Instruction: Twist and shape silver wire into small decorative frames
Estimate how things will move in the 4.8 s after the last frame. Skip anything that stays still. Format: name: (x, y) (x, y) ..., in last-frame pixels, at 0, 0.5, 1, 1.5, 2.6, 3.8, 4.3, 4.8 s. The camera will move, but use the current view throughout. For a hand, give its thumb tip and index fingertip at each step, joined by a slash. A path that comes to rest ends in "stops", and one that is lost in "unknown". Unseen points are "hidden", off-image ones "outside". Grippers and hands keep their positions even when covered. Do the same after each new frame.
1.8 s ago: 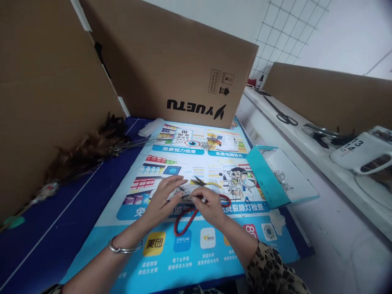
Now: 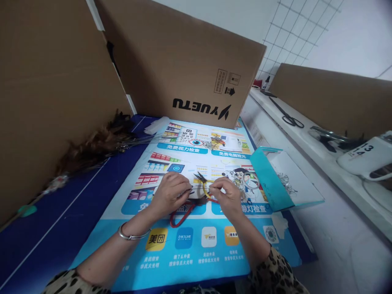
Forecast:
tangled bunch of silver wire pieces: (196, 192) (193, 192) (180, 191) (181, 186) (183, 190) (180, 187) stops
left hand: (189, 191)/(193, 190) (187, 191)/(190, 190) (176, 185)/(184, 185) (172, 179)/(173, 177) (179, 183)/(180, 181) (176, 179)/(175, 179) stops
right hand: (212, 188)/(211, 190) (194, 200)/(195, 192) (198, 206)/(194, 204) (198, 201)/(195, 199) (204, 192)/(197, 186) (198, 197)/(190, 190) stops

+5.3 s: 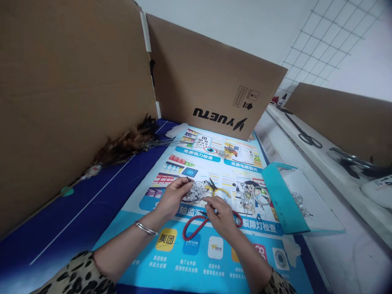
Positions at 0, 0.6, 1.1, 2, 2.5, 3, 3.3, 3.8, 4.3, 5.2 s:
tangled bunch of silver wire pieces: (196, 192) (197, 192) (198, 192) (201, 202) (208, 198) (207, 197) (203, 195) (204, 204) (204, 206) (211, 198)
left hand: (193, 184)/(192, 183) (193, 185)/(192, 183) (193, 185)/(192, 183) (199, 191)/(201, 187) (201, 196)/(203, 195) (200, 196)/(199, 198) (196, 188)/(196, 190) (202, 194)/(201, 197) (205, 196)/(202, 198) (205, 200)/(208, 196)
right hand: (208, 206)/(203, 199) (208, 208)/(202, 200) (212, 205)/(207, 197) (210, 204)/(209, 203) (216, 199)/(215, 199) (215, 200)/(215, 203) (218, 201)/(215, 203) (208, 209)/(209, 199) (210, 208)/(209, 203) (220, 199)/(218, 200)

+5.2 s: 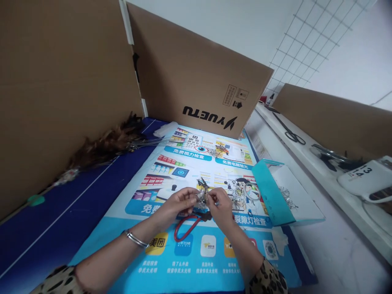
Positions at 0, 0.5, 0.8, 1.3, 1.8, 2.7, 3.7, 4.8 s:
tangled bunch of silver wire pieces: (203, 197) (199, 203) (200, 200) (200, 202) (199, 201) (200, 214) (199, 167) (198, 171)
left hand: (196, 199)/(200, 194) (193, 199)/(192, 204) (191, 196)/(188, 197) (192, 199)/(191, 197) (193, 200)/(190, 198) (197, 210)/(198, 209) (190, 167)/(191, 167) (191, 172)/(193, 171)
right hand: (211, 197)/(209, 198) (208, 200)/(204, 200) (214, 197)/(211, 197) (214, 203)/(210, 204) (208, 203)/(205, 197) (208, 204)/(206, 204) (208, 165)/(210, 167) (205, 174)/(204, 166)

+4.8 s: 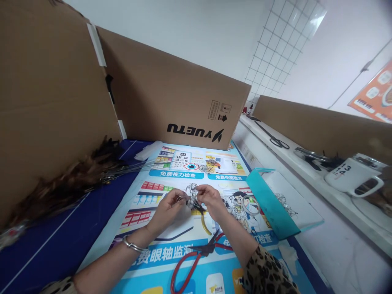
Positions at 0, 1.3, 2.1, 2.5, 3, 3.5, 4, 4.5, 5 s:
tangled bunch of silver wire pieces: (192, 196) (193, 198) (195, 206) (191, 211) (192, 206) (196, 203) (197, 205) stops
left hand: (184, 199)/(186, 197) (183, 201)/(183, 201) (189, 205)/(189, 203) (186, 212)/(184, 209) (182, 204)/(183, 206) (186, 208)/(185, 205) (187, 210)/(185, 207) (188, 209)/(184, 210) (188, 206)/(184, 205)
right hand: (200, 198)/(198, 189) (200, 200)/(203, 195) (198, 205)/(199, 201) (195, 209)/(196, 202) (198, 200)/(198, 194) (203, 199)/(202, 193) (202, 201)/(203, 195) stops

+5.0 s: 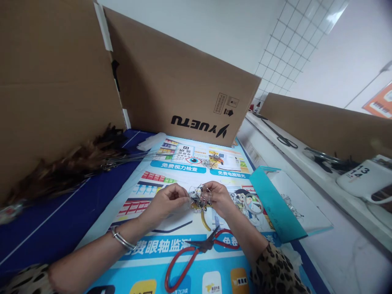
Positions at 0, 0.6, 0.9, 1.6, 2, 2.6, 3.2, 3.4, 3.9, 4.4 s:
tangled bunch of silver wire pieces: (200, 198) (199, 196) (199, 194) (196, 193) (198, 194) (195, 199) (197, 196) (197, 196) (195, 201) (193, 202)
left hand: (188, 198)/(184, 198) (189, 200)/(192, 194) (191, 202)/(194, 198) (185, 192)/(186, 198) (188, 196)/(189, 201) (187, 197)/(189, 195) (181, 201)/(187, 203) (184, 201)/(186, 204) (188, 195)/(186, 200) (186, 192)/(185, 198)
right hand: (204, 195)/(205, 190) (204, 193)/(203, 189) (204, 193)/(202, 190) (207, 191)/(203, 189) (206, 193)/(201, 191) (199, 199)/(197, 197) (204, 195)/(206, 194) (204, 195)/(204, 195) (199, 200)/(199, 200) (198, 201)/(196, 203)

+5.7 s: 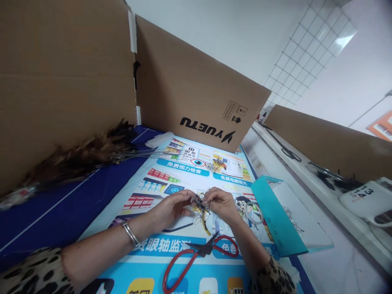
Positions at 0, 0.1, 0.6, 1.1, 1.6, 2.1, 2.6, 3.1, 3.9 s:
tangled bunch of silver wire pieces: (201, 203) (201, 205) (202, 201) (205, 198) (204, 196) (200, 196) (198, 197) stops
left hand: (192, 197)/(196, 199) (192, 197)/(195, 199) (191, 202)/(191, 199) (196, 209)/(199, 190) (202, 206)/(198, 193) (195, 197)/(193, 192) (193, 201)/(189, 193) (189, 199)/(186, 192) (193, 195)/(188, 194)
right hand: (206, 205)/(208, 204) (205, 206)/(207, 204) (209, 201)/(212, 199) (211, 194)/(213, 192) (209, 191)/(208, 188) (206, 191)/(205, 187) (206, 193)/(205, 190) (206, 199)/(205, 196) (203, 198)/(203, 196)

